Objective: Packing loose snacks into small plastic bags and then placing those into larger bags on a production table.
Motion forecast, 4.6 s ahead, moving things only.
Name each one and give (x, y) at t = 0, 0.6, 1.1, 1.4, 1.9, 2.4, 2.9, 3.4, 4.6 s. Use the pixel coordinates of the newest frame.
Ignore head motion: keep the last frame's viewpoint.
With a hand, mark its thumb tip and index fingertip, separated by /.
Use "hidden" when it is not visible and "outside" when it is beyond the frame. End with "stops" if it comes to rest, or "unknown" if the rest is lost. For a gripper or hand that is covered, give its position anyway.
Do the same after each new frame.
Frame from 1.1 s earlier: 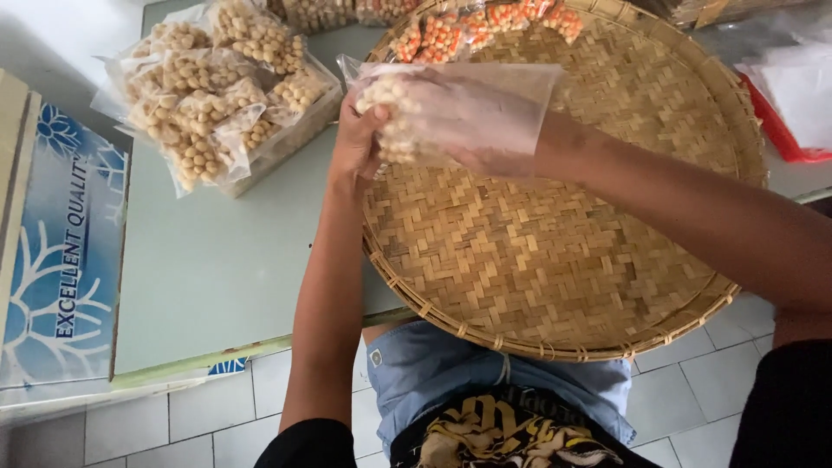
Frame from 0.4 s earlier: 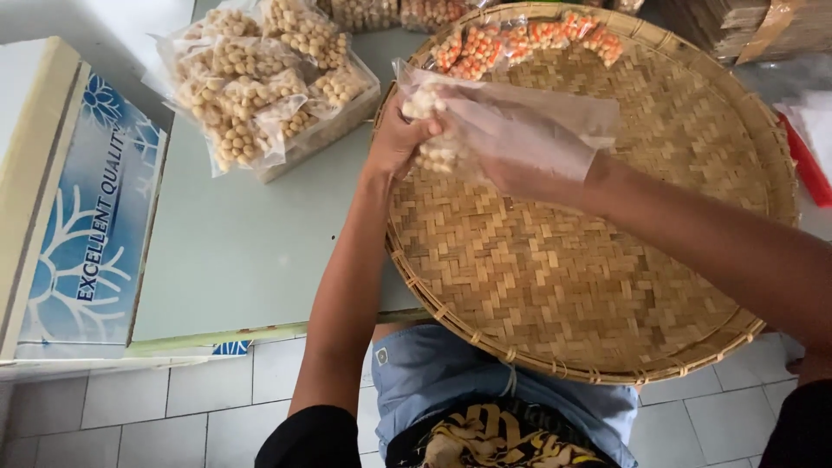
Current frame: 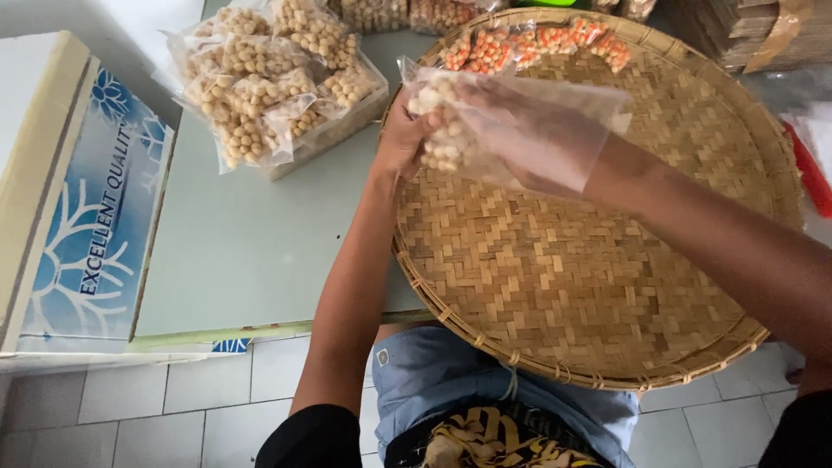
clear plastic bag with pale snack balls: (504, 127) (498, 125) (511, 133) (511, 137) (507, 134) (509, 129) (516, 131) (502, 126) (559, 93)
left hand: (439, 119)/(448, 83) (436, 116)/(441, 80) (438, 99)/(448, 74) (418, 92)/(462, 86) (417, 88)/(457, 82) (427, 94)/(454, 83) (426, 93)/(462, 90) (407, 93)/(432, 81) (461, 103)/(469, 77)
right hand: (506, 137)/(462, 106) (544, 139)/(475, 143) (506, 140)/(478, 113) (503, 165)/(473, 113) (496, 141)/(498, 127) (519, 120)/(465, 96) (478, 134)/(466, 104) (490, 154)/(469, 98) (508, 155)/(512, 87)

